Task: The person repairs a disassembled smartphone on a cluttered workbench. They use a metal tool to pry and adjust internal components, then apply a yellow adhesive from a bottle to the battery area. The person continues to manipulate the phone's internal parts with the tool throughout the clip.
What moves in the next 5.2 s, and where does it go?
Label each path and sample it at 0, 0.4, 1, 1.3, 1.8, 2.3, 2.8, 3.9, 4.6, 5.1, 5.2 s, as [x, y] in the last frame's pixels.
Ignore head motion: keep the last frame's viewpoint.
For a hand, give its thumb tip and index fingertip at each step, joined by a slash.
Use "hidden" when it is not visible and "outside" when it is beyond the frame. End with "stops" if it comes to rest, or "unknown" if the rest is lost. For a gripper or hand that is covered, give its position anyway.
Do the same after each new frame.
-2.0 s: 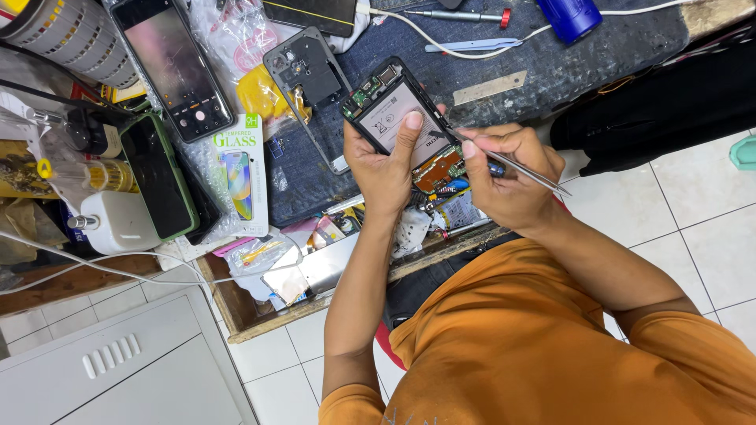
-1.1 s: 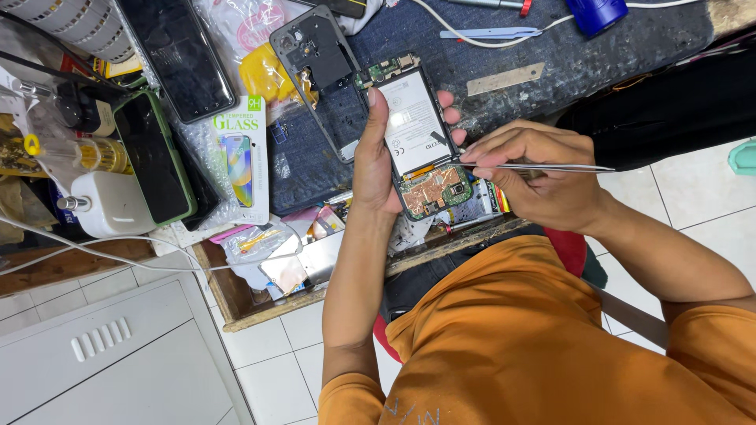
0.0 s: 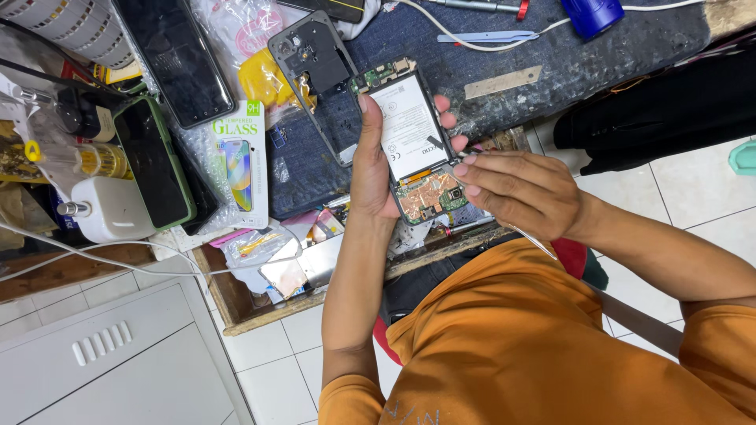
opened smartphone with exposed battery: [411, 139] [434, 138] [448, 140] [446, 139] [443, 138] [445, 142] [432, 136] [433, 147] [440, 153] [420, 146] [420, 147]
metal tweezers pry tool: [510, 221] [599, 137] [568, 142] [538, 162] [557, 71] [556, 63] [533, 94] [514, 43] [506, 54] [599, 150] [630, 157]
left hand: [361, 101]/[431, 94] [453, 136]/[467, 110] [467, 152]/[480, 132] [469, 150]/[479, 134] [468, 159]/[475, 136] [467, 162]/[472, 134] [456, 148]/[465, 125] [462, 169]/[466, 140] [462, 174]/[469, 144] [451, 164]/[449, 113] [451, 165]/[449, 113]
right hand: [469, 197]/[465, 186] [524, 121]/[532, 117] [490, 125]/[499, 124] [493, 128]/[490, 127] [495, 118]/[492, 106] [486, 121]/[487, 112] [474, 106]/[478, 101] [476, 111]/[477, 95] [477, 114]/[476, 106] [512, 129]/[512, 140] [526, 128]/[537, 141]

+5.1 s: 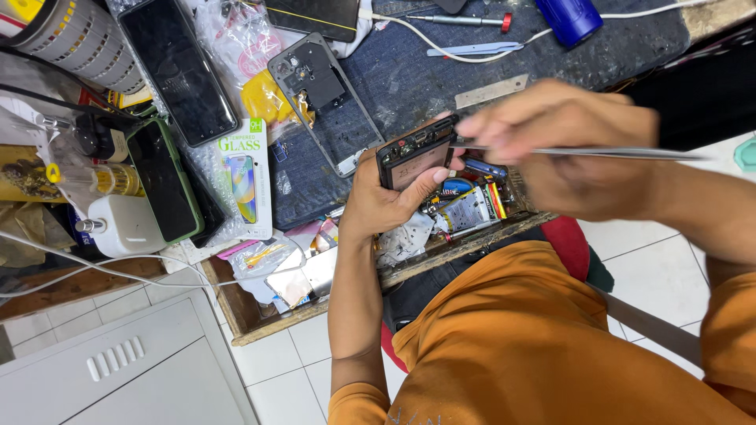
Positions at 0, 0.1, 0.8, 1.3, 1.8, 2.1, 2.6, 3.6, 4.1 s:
opened smartphone with exposed battery: [418, 156] [418, 157] [425, 158] [439, 156] [442, 160] [446, 162] [451, 175] [413, 149] [429, 136]
metal tweezers pry tool: [579, 152] [600, 161] [536, 189] [506, 208] [544, 150] [536, 137] [586, 97] [451, 53] [442, 66]
left hand: [448, 172]/[445, 123] [447, 173]/[445, 124] [455, 180]/[457, 152] [469, 189]/[461, 144] [470, 189]/[467, 145] [471, 191]/[471, 156] [472, 198]/[478, 153] [431, 142]/[437, 118] [439, 128]/[426, 85]
right hand: [501, 137]/[501, 146] [515, 135]/[524, 147] [484, 163]/[485, 163] [468, 173]/[470, 162] [496, 142]/[491, 144] [497, 139]/[496, 134] [511, 145]/[509, 138] [490, 95]/[506, 88] unknown

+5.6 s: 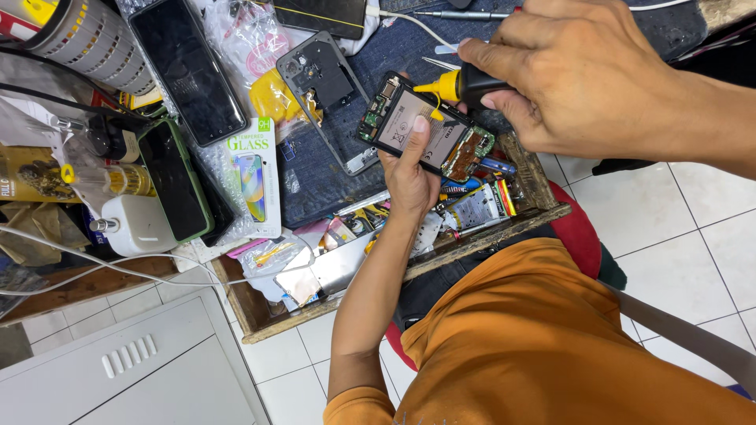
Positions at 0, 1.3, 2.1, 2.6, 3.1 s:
opened smartphone with exposed battery: [425, 130] [441, 134] [439, 134] [436, 136] [434, 147]
dark bottle with yellow nozzle: [490, 78] [496, 47] [500, 43] [505, 41] outside
left hand: [424, 122]/[408, 80] [460, 129]/[463, 105] [460, 129]/[466, 108] [458, 129]/[460, 108] [443, 129]/[448, 103]
right hand: [498, 107]/[471, 52] [518, 89]/[476, 66] [520, 80]/[484, 60] [524, 83]/[486, 56] outside

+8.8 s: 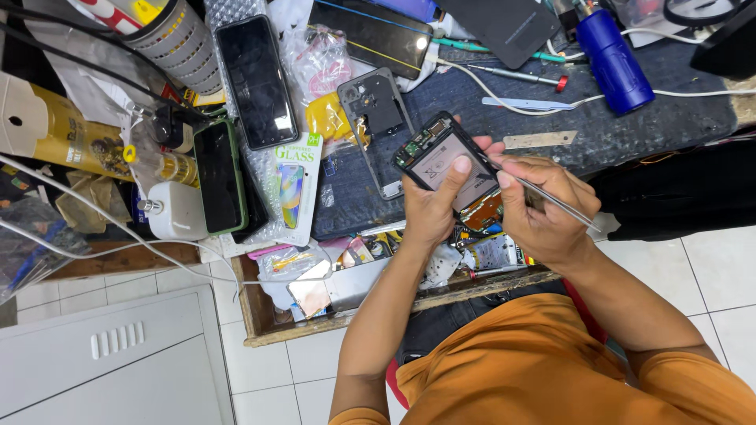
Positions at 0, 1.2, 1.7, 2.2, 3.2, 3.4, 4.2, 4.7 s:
opened smartphone with exposed battery: [455, 175] [458, 161] [456, 166] [473, 176] [476, 188] stops
metal tweezers pry tool: [546, 196] hidden hidden [568, 176] [533, 205] [543, 143] [537, 136] [539, 175]
left hand: [466, 159]/[459, 119] [475, 153]/[469, 149] [465, 167]/[462, 149] [494, 186]/[500, 165] [499, 188]/[500, 177] [501, 189]/[504, 175] stops

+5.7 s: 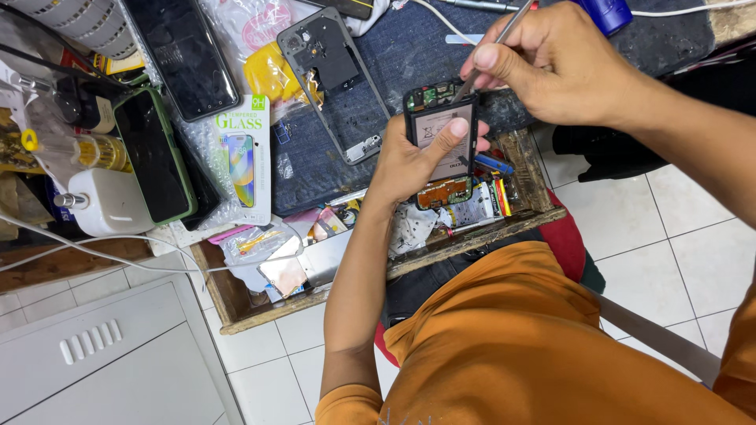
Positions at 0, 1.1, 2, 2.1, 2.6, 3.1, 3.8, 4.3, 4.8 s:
opened smartphone with exposed battery: [442, 144] [440, 146] [430, 148] [432, 150] [440, 137] [436, 126] [432, 132] [438, 131] [440, 140]
metal tweezers pry tool: [496, 45] [520, 41] [579, 117] [593, 111] [561, 130] [518, 148] [513, 71] [521, 74] [521, 74]
left hand: [465, 128]/[473, 113] [420, 110]/[467, 98] [342, 111]/[452, 79] [378, 118]/[453, 77] [458, 127]/[451, 76] [461, 117]/[448, 70] [424, 115]/[415, 64] [428, 112]/[424, 64] [438, 120]/[434, 68]
right hand: [476, 58]/[470, 74] [560, 23]/[541, 45] [542, 126]/[532, 124] [550, 116]/[542, 113] [505, 117]/[510, 105] [474, 112]/[482, 105] [524, 82]/[541, 76] unknown

